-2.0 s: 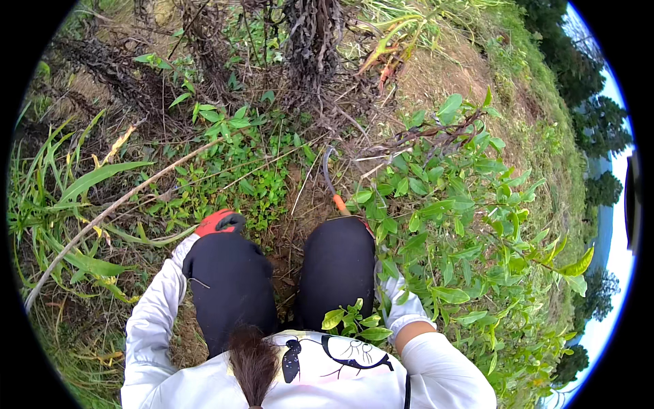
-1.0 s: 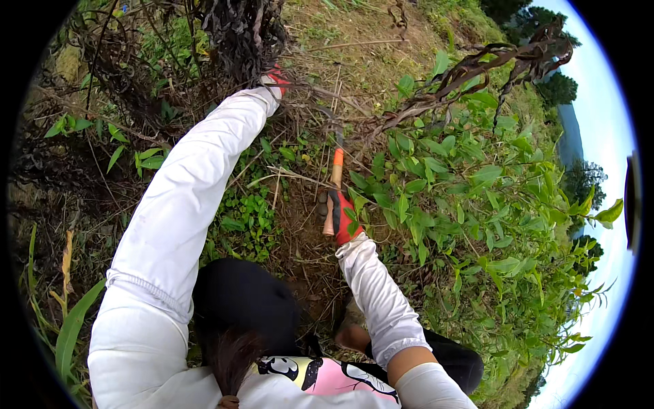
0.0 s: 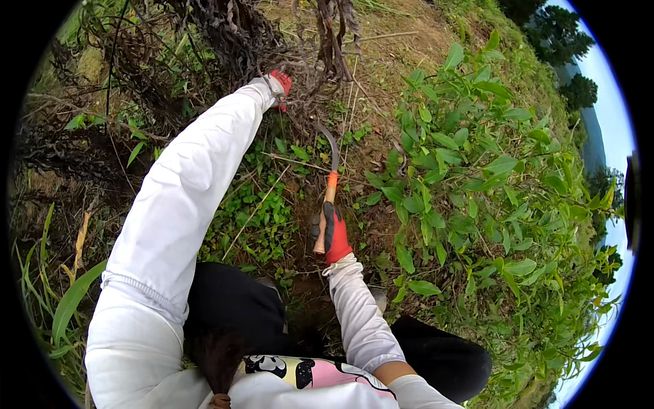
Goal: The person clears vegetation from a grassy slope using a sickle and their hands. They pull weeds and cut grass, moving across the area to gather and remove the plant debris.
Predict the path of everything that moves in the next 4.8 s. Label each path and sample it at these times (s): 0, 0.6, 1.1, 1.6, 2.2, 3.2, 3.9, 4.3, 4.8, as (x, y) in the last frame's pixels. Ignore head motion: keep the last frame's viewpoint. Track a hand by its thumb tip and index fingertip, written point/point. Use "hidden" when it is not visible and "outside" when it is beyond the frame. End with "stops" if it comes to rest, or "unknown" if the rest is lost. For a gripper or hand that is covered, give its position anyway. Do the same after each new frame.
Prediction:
sickle with orange wooden handle: (333, 176) (313, 174) (269, 162) (273, 168) (267, 154) (394, 81) (374, 211) (350, 236) (459, 325)
bundle of dried brown stalks: (235, 43) (248, 28) (226, 41) (168, 60) (121, 158) (96, 171) (116, 168) (109, 178) hidden
left hand: (290, 85)/(293, 74) (279, 94)/(282, 85) (267, 81)/(269, 74) (249, 97)/(251, 92) (203, 138)/(206, 131) (123, 191)/(123, 176) (132, 196)/(137, 171) (155, 227)/(159, 198) (137, 333)/(131, 278)
right hand: (327, 204)/(321, 212) (304, 206)/(299, 211) (270, 185)/(270, 194) (272, 192)/(271, 204) (271, 177)/(270, 191) (405, 149)/(381, 157) (416, 281)/(395, 282) (375, 325)/(360, 318) outside/(452, 399)

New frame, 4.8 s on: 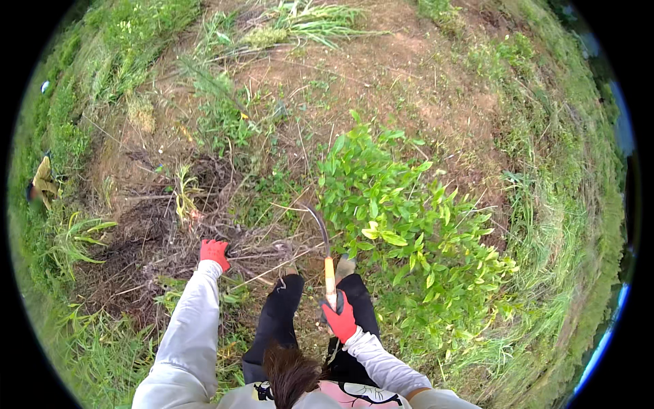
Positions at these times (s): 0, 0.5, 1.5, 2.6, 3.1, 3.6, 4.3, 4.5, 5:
sickle with orange wooden handle: (329, 263) (421, 198) (323, 16) outside (185, 10) (162, 34) (156, 47) (159, 50) (149, 48)
bundle of dried brown stalks: (182, 245) (181, 231) (189, 207) (251, 219) (279, 211) (395, 95) (406, 6) (404, 5) (376, 73)
left hand: (226, 264)/(224, 245) (193, 238)/(183, 221) (182, 180)/(169, 180) (212, 112)/(209, 122) (211, 94)/(211, 106) (278, 32)/(286, 42) outside outside (372, 19)/(390, 24)
right hand: (323, 306)/(329, 297) (398, 270)/(406, 263) (343, 39)/(347, 42) outside outside (177, 15)/(180, 14) (163, 30)/(164, 29) (165, 31)/(165, 33) (163, 25)/(164, 27)

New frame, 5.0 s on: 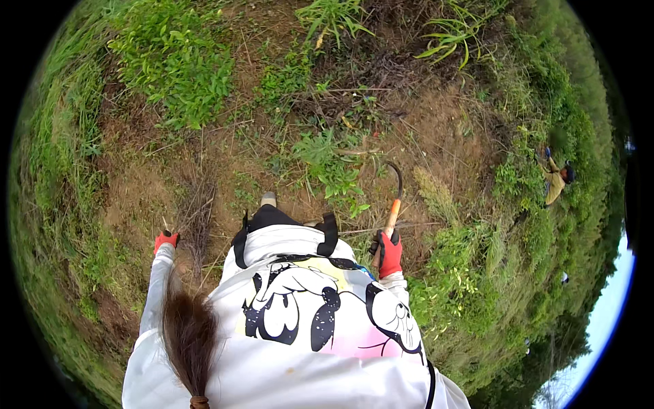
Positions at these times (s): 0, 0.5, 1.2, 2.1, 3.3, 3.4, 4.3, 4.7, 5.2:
sickle with orange wooden handle: (395, 206) (420, 254) (444, 204) (470, 168) (430, 133) (428, 132) (434, 136) (417, 134) (398, 131)
bundle of dried stalks with withered leaves: (342, 97) (342, 97) (342, 97) (342, 97) (342, 97) (342, 97) (342, 97) (342, 97) (362, 83)
left hand: (178, 234)/(166, 232) (208, 183)/(203, 178) (271, 231)/(258, 223) (375, 216)/(367, 212) (442, 213)/(432, 214) (440, 211)/(429, 211) (401, 126)/(404, 113) (365, 74)/(366, 61) (374, 63)/(376, 56)
right hand: (383, 234)/(384, 235) (401, 263)/(398, 264) (438, 217)/(434, 220) (468, 186)/(467, 187) (447, 144)/(443, 137) (446, 143)/(441, 137) (443, 151)/(444, 143) (425, 151)/(425, 146) (404, 146)/(403, 143)

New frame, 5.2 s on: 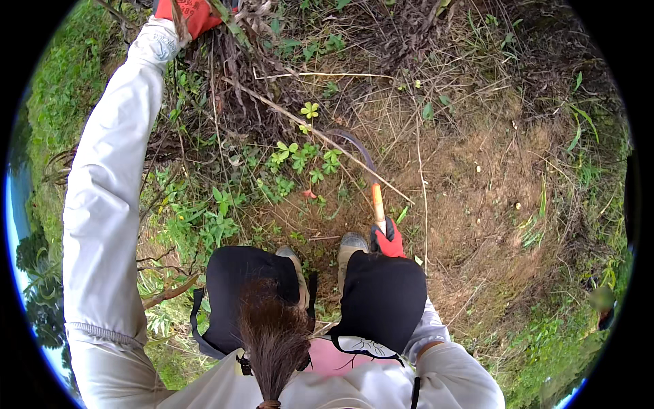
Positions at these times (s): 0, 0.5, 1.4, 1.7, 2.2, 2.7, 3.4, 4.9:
sickle with orange wooden handle: (376, 190) (381, 186) (373, 206) (357, 145) (334, 122) (283, 117) (327, 182) (202, 123)
bundle of dried stalks with withered leaves: (225, 66) (211, 148) (211, 148) (205, 115) (156, 117) (134, 147) (141, 171) (113, 204)
left hand: outside (183, 134)/(177, 107) (290, 183)/(298, 171) (286, 112)/(288, 101) (224, 138)/(244, 85) (210, 114)/(229, 95) (209, 163)/(219, 147) (152, 213)/(153, 199)
right hand: (373, 231)/(377, 220) (374, 222)/(374, 214) (377, 236)/(380, 233) (351, 190)/(351, 185) (338, 164)/(338, 150) (292, 150)/(295, 151) (344, 222)/(348, 218) (215, 143)/(225, 138)

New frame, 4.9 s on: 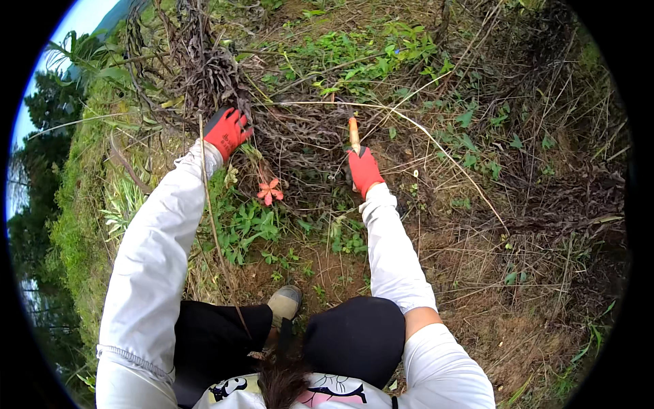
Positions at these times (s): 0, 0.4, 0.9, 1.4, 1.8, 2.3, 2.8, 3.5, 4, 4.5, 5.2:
sickle with orange wooden handle: (353, 124) (361, 124) (366, 129) (391, 204) (469, 242) (446, 227) (342, 194) (277, 185) (279, 176) (395, 164) (463, 248)
bundle of dried stalks with withered leaves: (220, 87) (234, 101) (228, 101) (249, 101) (217, 79) (153, 101) (174, 113) (189, 112) (211, 176) (146, 113) (200, 133)
left hand: (236, 138)/(249, 129) (246, 138)/(265, 123) (247, 153)/(266, 140) (265, 159)/(296, 129) (249, 126)/(275, 103) (182, 130)/(189, 121) (192, 143)/(203, 133) (217, 134)/(227, 125) (177, 196)/(181, 175) (130, 148)/(115, 135) (246, 93)/(252, 70)
right hand: (347, 150)/(354, 155) (357, 148)/(360, 153) (362, 157)/(371, 159) (385, 254)/(386, 250) (442, 264)/(437, 268) (423, 262)/(424, 263) (355, 239)/(357, 237) (271, 175)/(275, 184) (283, 218)/(286, 219) (401, 228)/(408, 205) (432, 290)/(436, 289)

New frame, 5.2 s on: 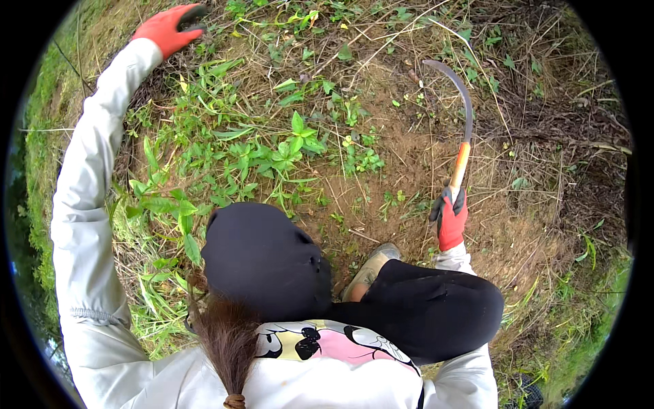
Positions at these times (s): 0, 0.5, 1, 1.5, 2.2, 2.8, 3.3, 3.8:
sickle with orange wooden handle: (464, 149) (447, 134) (446, 136) (446, 135) (441, 132) (441, 133) (438, 137) (438, 137)
handful of green weeds: (286, 148) (286, 148) (277, 134) (349, 217) (236, 149) (300, 138) (265, 130) (400, 187)
left hand: (197, 30)/(200, 3) (293, 188)/(323, 146) (268, 159)/(265, 140) (331, 226)/(324, 217) (229, 159)/(213, 161) (303, 142)/(305, 114) (259, 137)/(241, 132) (375, 199)/(374, 170)
right hand: (445, 194)/(447, 192) (426, 170)/(428, 168) (427, 172)/(429, 167) (428, 171)/(429, 168) (425, 169)/(427, 167) (422, 171)/(426, 165) (416, 176)/(425, 168) (418, 175)/(429, 166)

